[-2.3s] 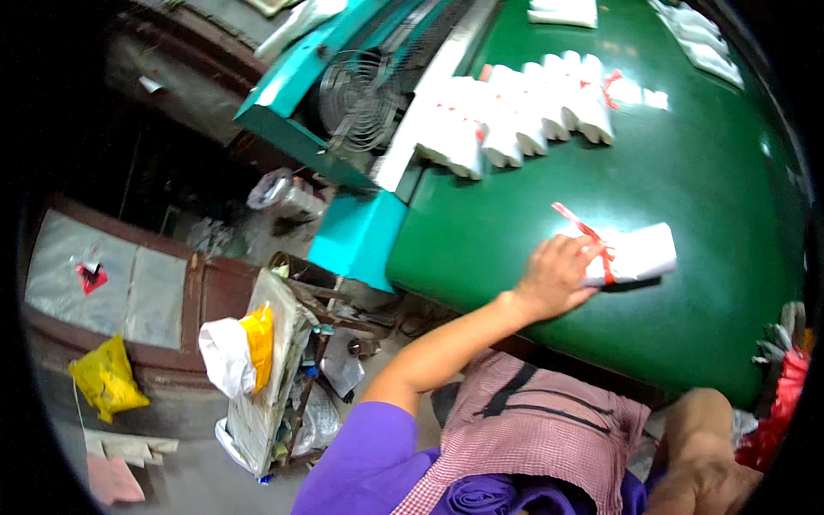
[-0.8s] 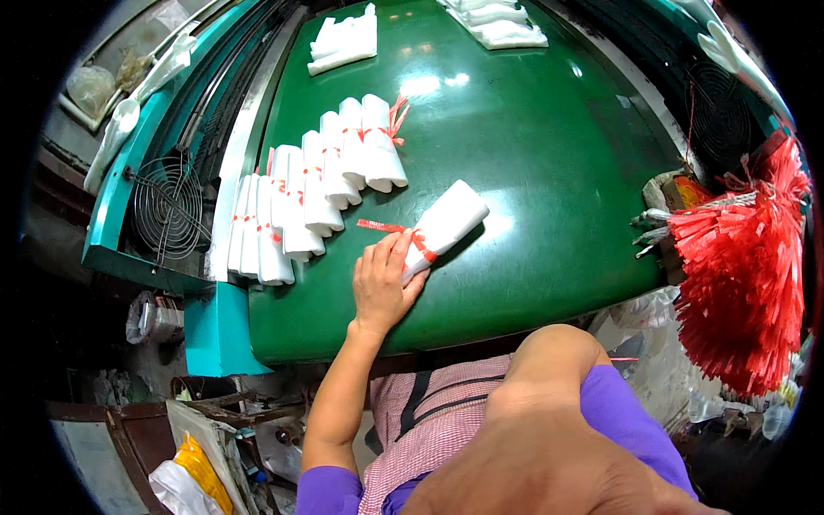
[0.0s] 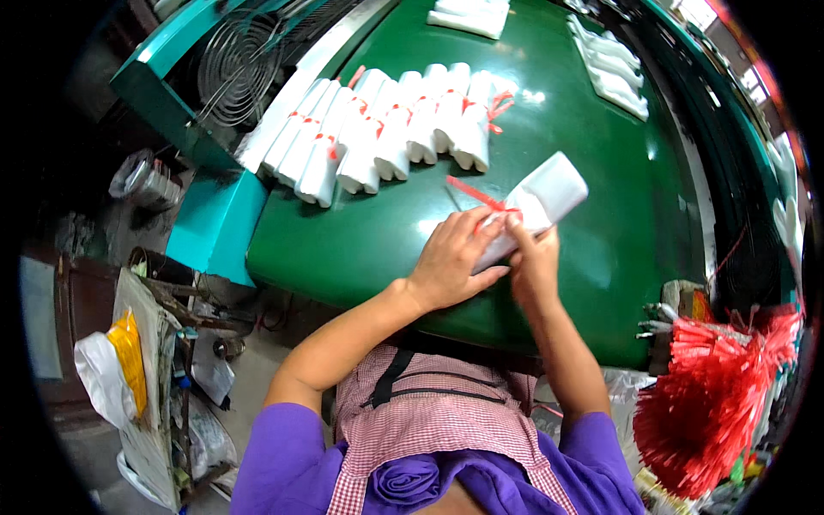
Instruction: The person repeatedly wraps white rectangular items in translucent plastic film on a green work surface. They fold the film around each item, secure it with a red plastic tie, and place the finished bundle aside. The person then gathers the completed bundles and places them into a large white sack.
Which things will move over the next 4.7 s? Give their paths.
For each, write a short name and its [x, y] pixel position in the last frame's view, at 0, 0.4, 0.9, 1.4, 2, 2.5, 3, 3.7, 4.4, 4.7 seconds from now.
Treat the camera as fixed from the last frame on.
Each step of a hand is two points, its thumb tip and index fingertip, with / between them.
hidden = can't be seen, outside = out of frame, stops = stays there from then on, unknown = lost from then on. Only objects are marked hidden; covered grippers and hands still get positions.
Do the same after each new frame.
white bag bundle tied with red ribbon: [523, 214] [517, 129] [484, 149] hidden hidden hidden hidden hidden hidden hidden
bunch of tied white bag bundles: [386, 129] [386, 129] [376, 137] [352, 155] [343, 192] [452, 248] [411, 243] [418, 231] [406, 223] [413, 252]
left hand: [495, 256]/[496, 216] [428, 125]/[394, 94] [426, 137]/[403, 102] [308, 149]/[290, 127] [306, 194]/[289, 165] [398, 329]/[391, 267] [359, 151]/[368, 142] [338, 213]/[342, 196] [318, 364]/[331, 371] [348, 310]/[360, 321]
right hand: [520, 216]/[528, 201] [474, 107]/[510, 88] [444, 141]/[493, 97] [392, 175]/[444, 128] [381, 206]/[415, 149] [471, 210]/[471, 160] [426, 210]/[434, 156] [492, 258]/[511, 237] [438, 150]/[457, 114] [421, 201]/[412, 149]

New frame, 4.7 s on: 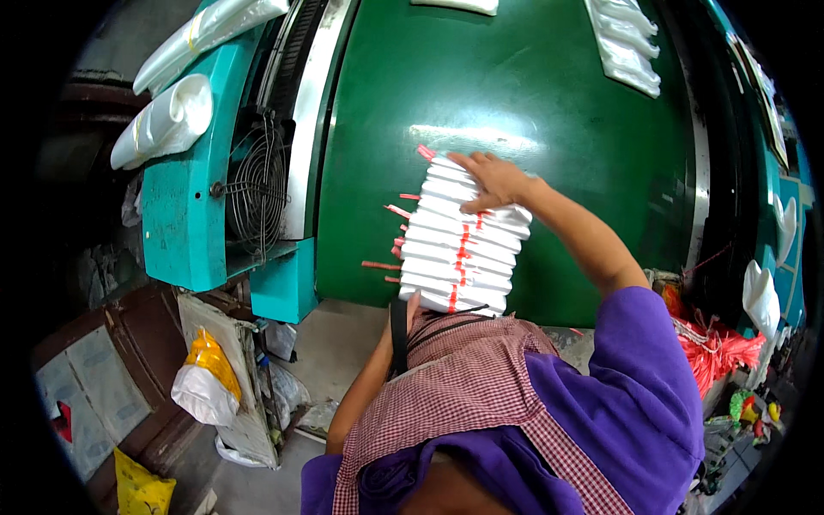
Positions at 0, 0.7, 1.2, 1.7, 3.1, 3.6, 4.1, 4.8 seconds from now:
bunch of tied white bag bundles: [461, 238] [460, 264] [444, 219] [294, 360] [263, 336] [273, 324] [298, 340] [285, 360]
white and yellow sack: [206, 380] [206, 380] [206, 380] [206, 380] [206, 380] [269, 314] [259, 362] [278, 305]
left hand: [416, 287]/[422, 288] [434, 271]/[396, 232] [406, 241]/[343, 213] [287, 409]/[202, 420] [268, 363]/[236, 378] [261, 276]/[259, 274] [271, 286]/[269, 280] [275, 384]/[273, 384]
right hand: [469, 208]/[456, 154] [484, 275]/[519, 231] [480, 226]/[526, 161] [380, 292]/[371, 158] [263, 296]/[220, 268] [235, 258]/[223, 240] [273, 331]/[247, 325] [252, 375]/[244, 381]

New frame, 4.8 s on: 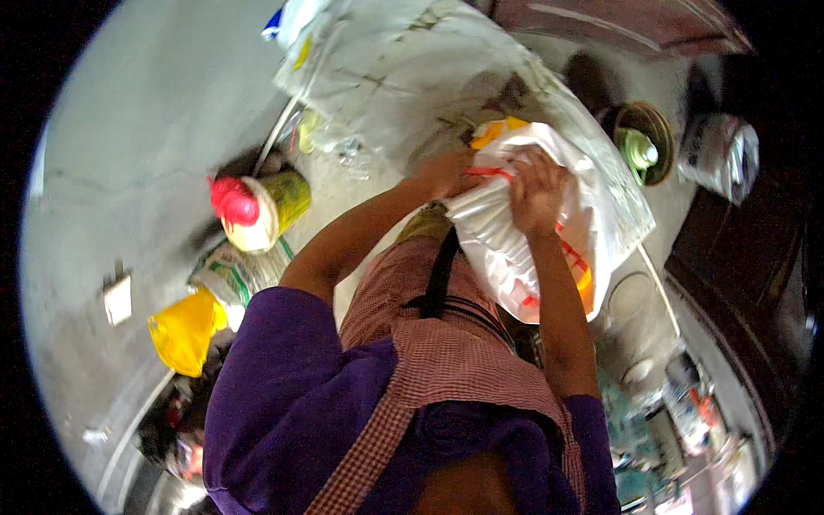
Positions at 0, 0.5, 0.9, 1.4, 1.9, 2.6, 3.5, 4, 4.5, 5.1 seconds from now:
bunch of tied white bag bundles: [509, 225] [526, 240] [579, 236] [555, 212] [510, 164] [509, 123] hidden hidden hidden hidden
white and yellow sack: [534, 219] [533, 227] [566, 221] [560, 208] [508, 171] [525, 149] [549, 144] stops
left hand: [485, 185]/[475, 166] [463, 224]/[446, 183] [524, 257]/[508, 199] [520, 222]/[550, 196] [499, 243]/[511, 252] [495, 173]/[522, 180] [566, 263]/[590, 271] [519, 418]/[531, 436] [550, 420]/[568, 425] [547, 411]/[564, 420]
right hand: [517, 178]/[516, 162] [514, 203]/[521, 175] [507, 216]/[506, 192] [531, 216]/[544, 190] [503, 273]/[527, 269] [521, 211]/[560, 202] [450, 348]/[455, 356] [399, 376]/[396, 383] [480, 507]/outside outside

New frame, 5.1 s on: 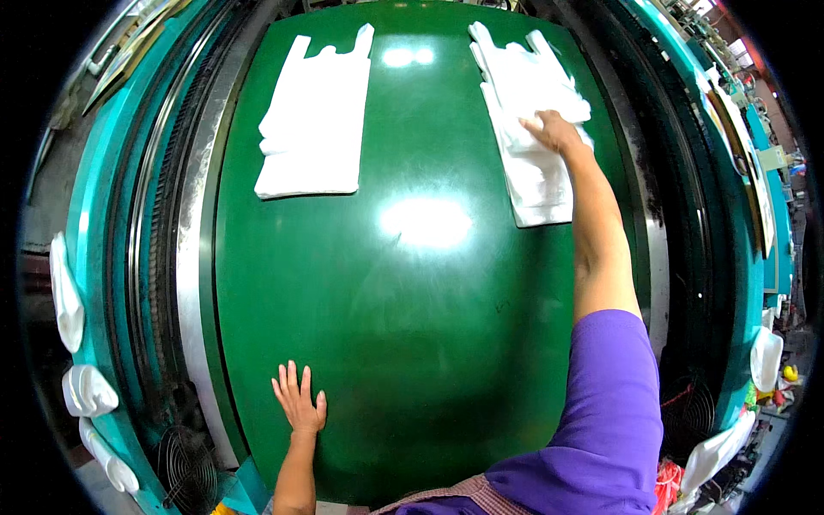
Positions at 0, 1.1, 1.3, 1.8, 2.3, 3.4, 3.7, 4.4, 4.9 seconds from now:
stack of flat white plastic bags: [534, 129] [416, 421] [409, 330] [404, 344] [403, 361] stops
packet of white plastic bags: hidden hidden hidden [410, 352] [390, 459] [389, 446] [380, 451] [372, 481] [390, 475]
left hand: [319, 395]/[305, 370] [360, 374]/[346, 339] [364, 344]/[350, 305] [352, 411]/[342, 385] [375, 506]/[379, 486] [380, 477]/[382, 472] [373, 470]/[375, 464] [357, 488]/[364, 483] [366, 483]/[380, 477]
right hand: [513, 126]/[531, 112] [413, 374]/[422, 369] [445, 283]/[441, 280] [414, 393]/[410, 386] [421, 504]/[410, 492] [385, 443]/[378, 429] [385, 475]/[381, 462] [397, 487]/[381, 483] [398, 496]/[405, 481]

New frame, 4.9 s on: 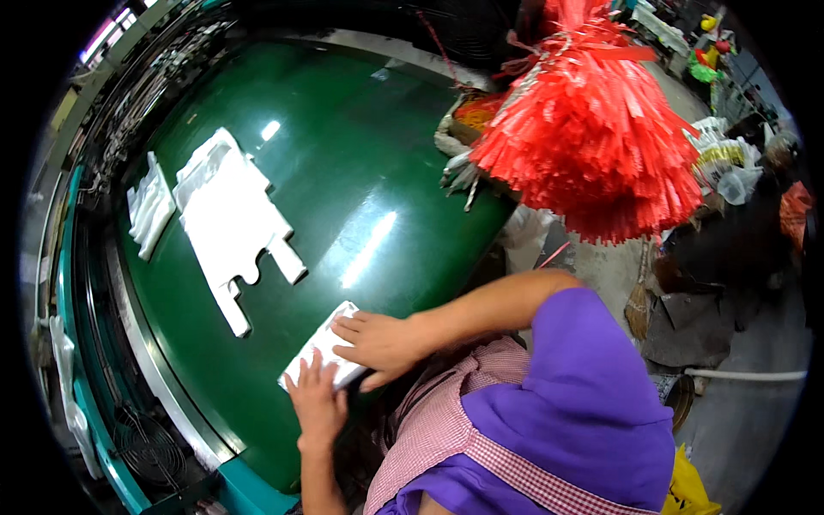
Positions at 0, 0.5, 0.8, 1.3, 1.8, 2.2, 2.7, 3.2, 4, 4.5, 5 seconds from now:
packet of white plastic bags: [328, 351] [331, 350] [335, 370] [322, 393] [342, 401] [317, 372] [327, 354] [323, 365] [182, 383] stops
packet of white plastic bags: hidden hidden hidden hidden hidden hidden hidden hidden [235, 248] [299, 326] [291, 330]
red plastic tie: hidden hidden hidden [454, 242] [380, 277] [286, 348] [279, 329] [338, 385] [189, 371] [177, 372] [177, 372]
left hand: [334, 393]/[330, 368] [320, 367]/[305, 348] [330, 379]/[320, 364] [323, 398]/[319, 384] [335, 414]/[337, 394] [315, 374]/[310, 355] [314, 352]/[316, 350] [333, 375]/[329, 376] [208, 383]/[186, 372] [352, 427]/[327, 394] [309, 381]/[309, 377]
right hand: [359, 373]/[343, 345] [378, 226]/[375, 220] [451, 154]/[445, 160] [463, 227]/[457, 228] [373, 374]/[366, 378] [365, 393]/[363, 386] [341, 383]/[344, 373] [338, 364]/[329, 361] [251, 277]/[256, 268] [282, 328]/[262, 305] [395, 323]/[359, 329]

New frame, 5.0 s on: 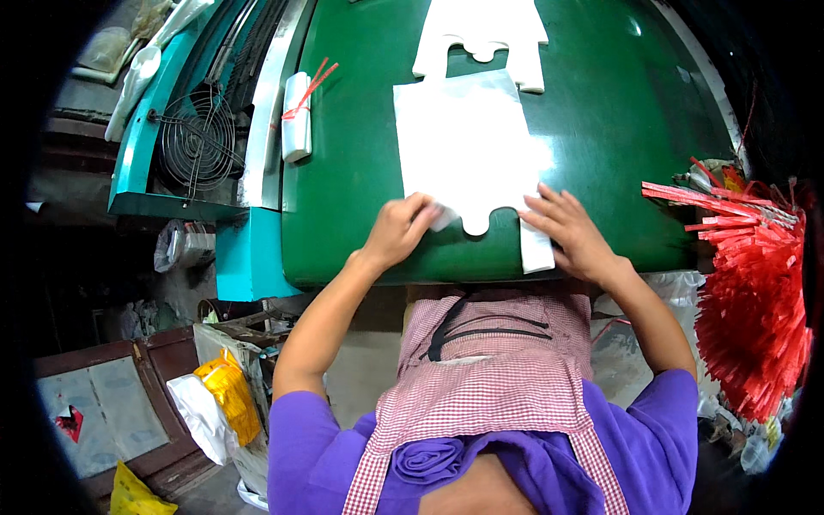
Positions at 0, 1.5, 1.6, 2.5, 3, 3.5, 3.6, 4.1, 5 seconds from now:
packet of white plastic bags: [469, 157] [471, 196] [464, 216] [471, 211] [463, 238] [428, 214] [457, 234] [471, 229] [392, 153]
red plastic tie: hidden hidden hidden hidden [689, 149] [418, 158] [425, 170] [420, 165] [400, 134]
left hand: [435, 211]/[437, 208] [442, 230]/[454, 216] [436, 242]/[450, 227] [436, 204]/[436, 192] [455, 241]/[454, 221] [423, 215]/[436, 202] [439, 219]/[456, 199] [440, 203]/[437, 206] [374, 169]/[353, 136]
right hand: [551, 242]/[526, 216] [510, 181]/[495, 165] [502, 219]/[484, 194] [496, 206]/[505, 195] [643, 125]/[634, 122] [465, 280]/[473, 270] [456, 233]/[455, 240] [445, 249]/[454, 247] [404, 169]/[398, 139]

